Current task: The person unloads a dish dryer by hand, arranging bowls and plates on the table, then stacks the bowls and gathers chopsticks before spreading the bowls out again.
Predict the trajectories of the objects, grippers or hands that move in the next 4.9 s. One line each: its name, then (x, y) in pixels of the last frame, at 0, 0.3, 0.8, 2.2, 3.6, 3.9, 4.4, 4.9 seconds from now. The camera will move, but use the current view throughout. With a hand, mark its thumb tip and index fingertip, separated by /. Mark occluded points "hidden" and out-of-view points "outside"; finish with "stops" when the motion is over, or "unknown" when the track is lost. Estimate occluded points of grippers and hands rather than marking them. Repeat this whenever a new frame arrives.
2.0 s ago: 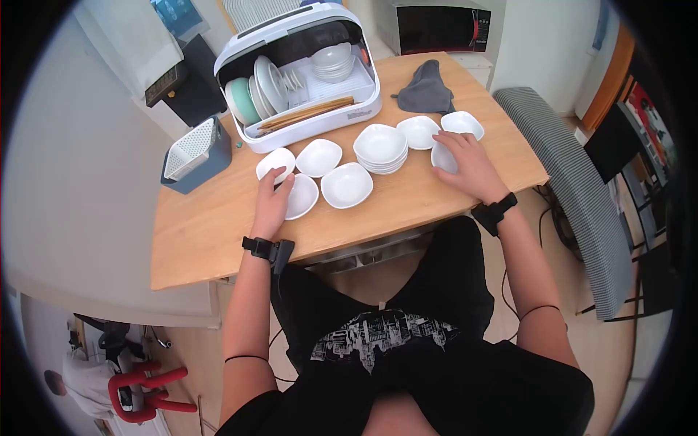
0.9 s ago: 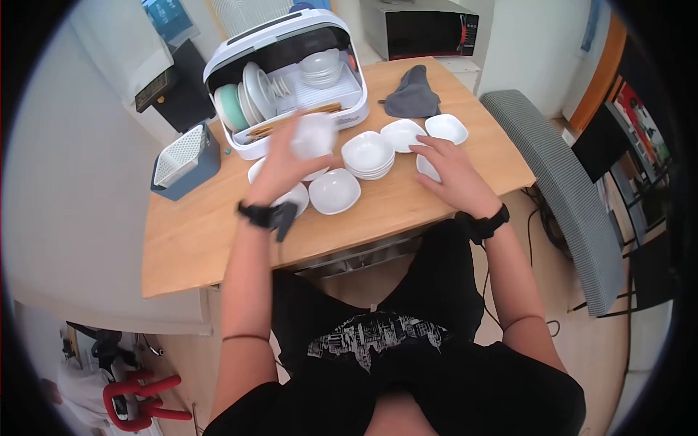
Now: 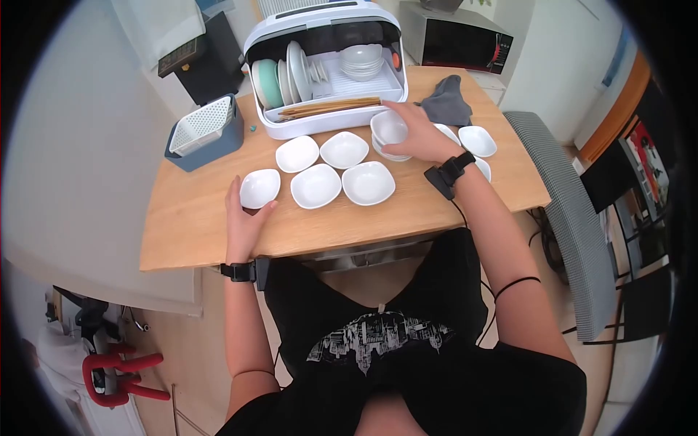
small white square bowl: (389, 128) (422, 174) stops
small white square bowl: hidden (394, 136) (394, 136) (504, 162) stops
small white square bowl: hidden hidden hidden (405, 134) (252, 141) (258, 148) (255, 154) (255, 154)
left hand: (274, 200)/(239, 178) (270, 199)/(243, 178) (273, 202)/(248, 177) (376, 161)/(374, 131) (264, 162)/(255, 124) (274, 165)/(254, 137) (349, 156)/(350, 135) (380, 159)/(410, 132)
right hand: (388, 150)/(386, 103) (423, 196)/(415, 142) (402, 167)/(403, 121) (497, 170)/(516, 144) (526, 159)/(521, 155) (529, 161)/(524, 156) stops

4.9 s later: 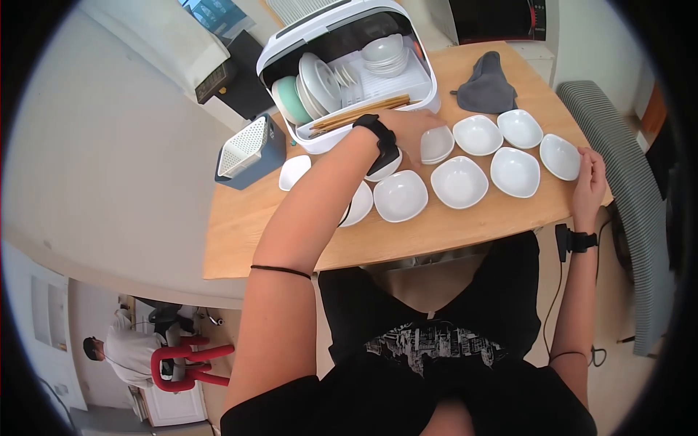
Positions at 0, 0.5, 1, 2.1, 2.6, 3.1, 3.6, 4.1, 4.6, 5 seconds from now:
small white square bowl: (561, 157) (560, 158) (560, 158) (560, 158) (560, 158) (560, 158) (555, 159) (522, 161) stops
small white square bowl: (435, 142) (394, 128) (266, 205) (273, 216) stops
left hand: (414, 167)/(445, 130) (382, 159)/(409, 103) (272, 229)/(267, 184) (254, 222)/(250, 213) (252, 225)/(252, 216) (259, 226)/(254, 219) (286, 230)/(259, 212) (263, 223)/(253, 214) (253, 225)/(251, 215) (254, 224)/(253, 217)

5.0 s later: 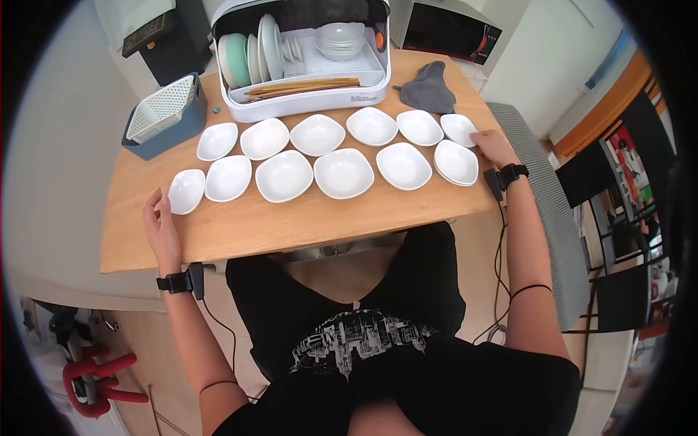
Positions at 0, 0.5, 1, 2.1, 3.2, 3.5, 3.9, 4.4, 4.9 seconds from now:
small white square bowl: (404, 166) (404, 166) (404, 166) (404, 166) (396, 166) (403, 152) (426, 112) (417, 117) (417, 117)
small white square bowl: (187, 191) (187, 191) (187, 191) (187, 191) (187, 191) (187, 191) (186, 190) (179, 194) (226, 171)
small white square bowl: (420, 128) (420, 128) (420, 128) (463, 158) (413, 118) (413, 118) (413, 118) hidden hidden
small white square bowl: (459, 130) (461, 157) (456, 159) hidden hidden hidden hidden hidden hidden
left hand: (165, 198)/(162, 190) (173, 199)/(167, 192) (175, 203)/(168, 193) (175, 203)/(170, 192) (175, 202)/(170, 191) (174, 202)/(168, 192) (173, 205)/(167, 193) (165, 208)/(164, 210) (206, 182)/(200, 181)
right hand: (470, 132)/(474, 146) (479, 155)/(484, 171) (471, 158)/(482, 177) (482, 151)/(489, 166) (418, 158)/(422, 182) (424, 153)/(429, 174) (446, 114)/(447, 132) (461, 106)/(461, 126) (466, 107)/(465, 124)

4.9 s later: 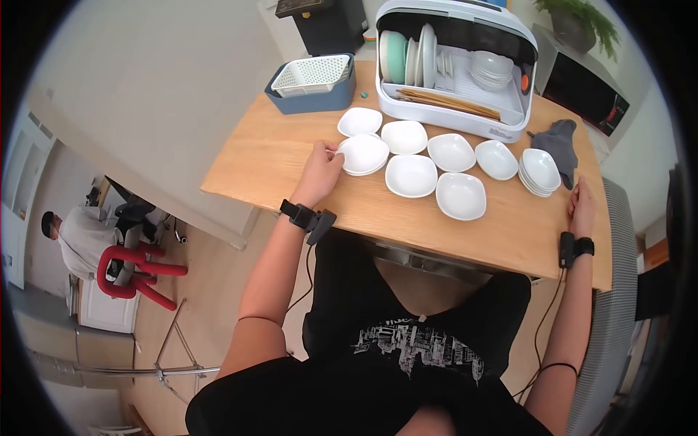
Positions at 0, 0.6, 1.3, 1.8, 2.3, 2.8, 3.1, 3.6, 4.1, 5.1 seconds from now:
small white square bowl: (360, 121) (360, 121) (360, 121) (363, 135) hidden hidden hidden hidden hidden hidden
small white square bowl: (362, 152) (361, 152) (358, 113) (360, 118) (362, 118) (402, 128) (403, 131) (409, 132) (409, 132) hidden
small white square bowl: (411, 175) (411, 175) (411, 175) (411, 175) (411, 175) (411, 175) (411, 175) (410, 179) (465, 194) (407, 118)
left hand: (340, 154)/(335, 151) (346, 151)/(342, 154) (341, 111)/(338, 119) (342, 118)/(337, 124) (348, 127)/(352, 134) (387, 131)/(383, 132) (389, 131)/(379, 130) (395, 174)/(384, 188) (450, 184)/(437, 198) (391, 125)/(385, 146)

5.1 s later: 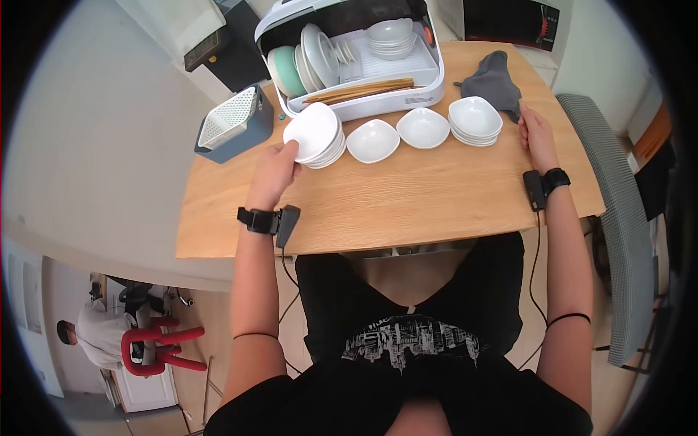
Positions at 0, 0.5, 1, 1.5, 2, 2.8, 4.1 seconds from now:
small white square bowl: (373, 141) (373, 141) (373, 141) (372, 138) (413, 120) (412, 111) (477, 111)
left hand: (297, 143)/(302, 165) (298, 142)/(294, 164) (348, 159)/(339, 185) (366, 154)/(372, 170) (402, 129)/(405, 147) (399, 122)/(404, 143) (469, 122)/(451, 142)

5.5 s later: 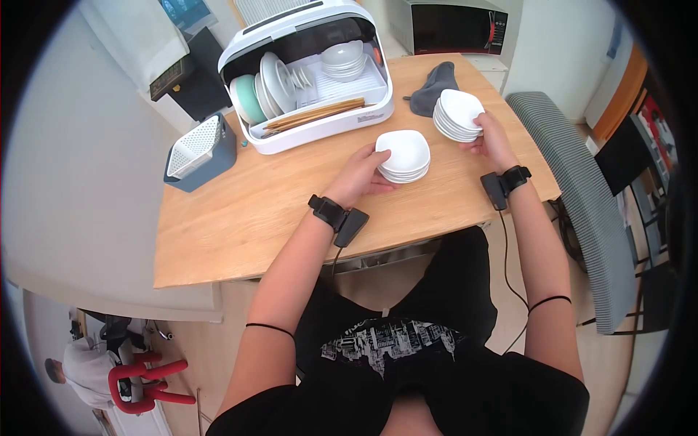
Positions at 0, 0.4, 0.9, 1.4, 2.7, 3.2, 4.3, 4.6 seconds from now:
small white square bowl: (461, 110) (442, 114) (428, 124) stops
small white square bowl: (402, 150) (419, 146) hidden hidden hidden hidden hidden hidden
stack of round white bowls: (344, 60) (344, 60) (344, 60) (344, 60) (340, 58) (324, 93) (339, 176) (339, 176)
left hand: (389, 150)/(390, 146) (403, 133)/(412, 137) (395, 118)/(411, 124) (344, 82)/(341, 82) (320, 68)/(329, 67) (302, 95)/(315, 98) (251, 162)/(258, 160) (244, 166)/(250, 163)
right hand: (476, 117)/(467, 113) (463, 112)/(452, 111) (446, 120)/(438, 116) (472, 99)/(459, 106) (463, 104)/(452, 112) (462, 103)/(453, 112) (434, 132)/(421, 132) (436, 132)/(419, 129)

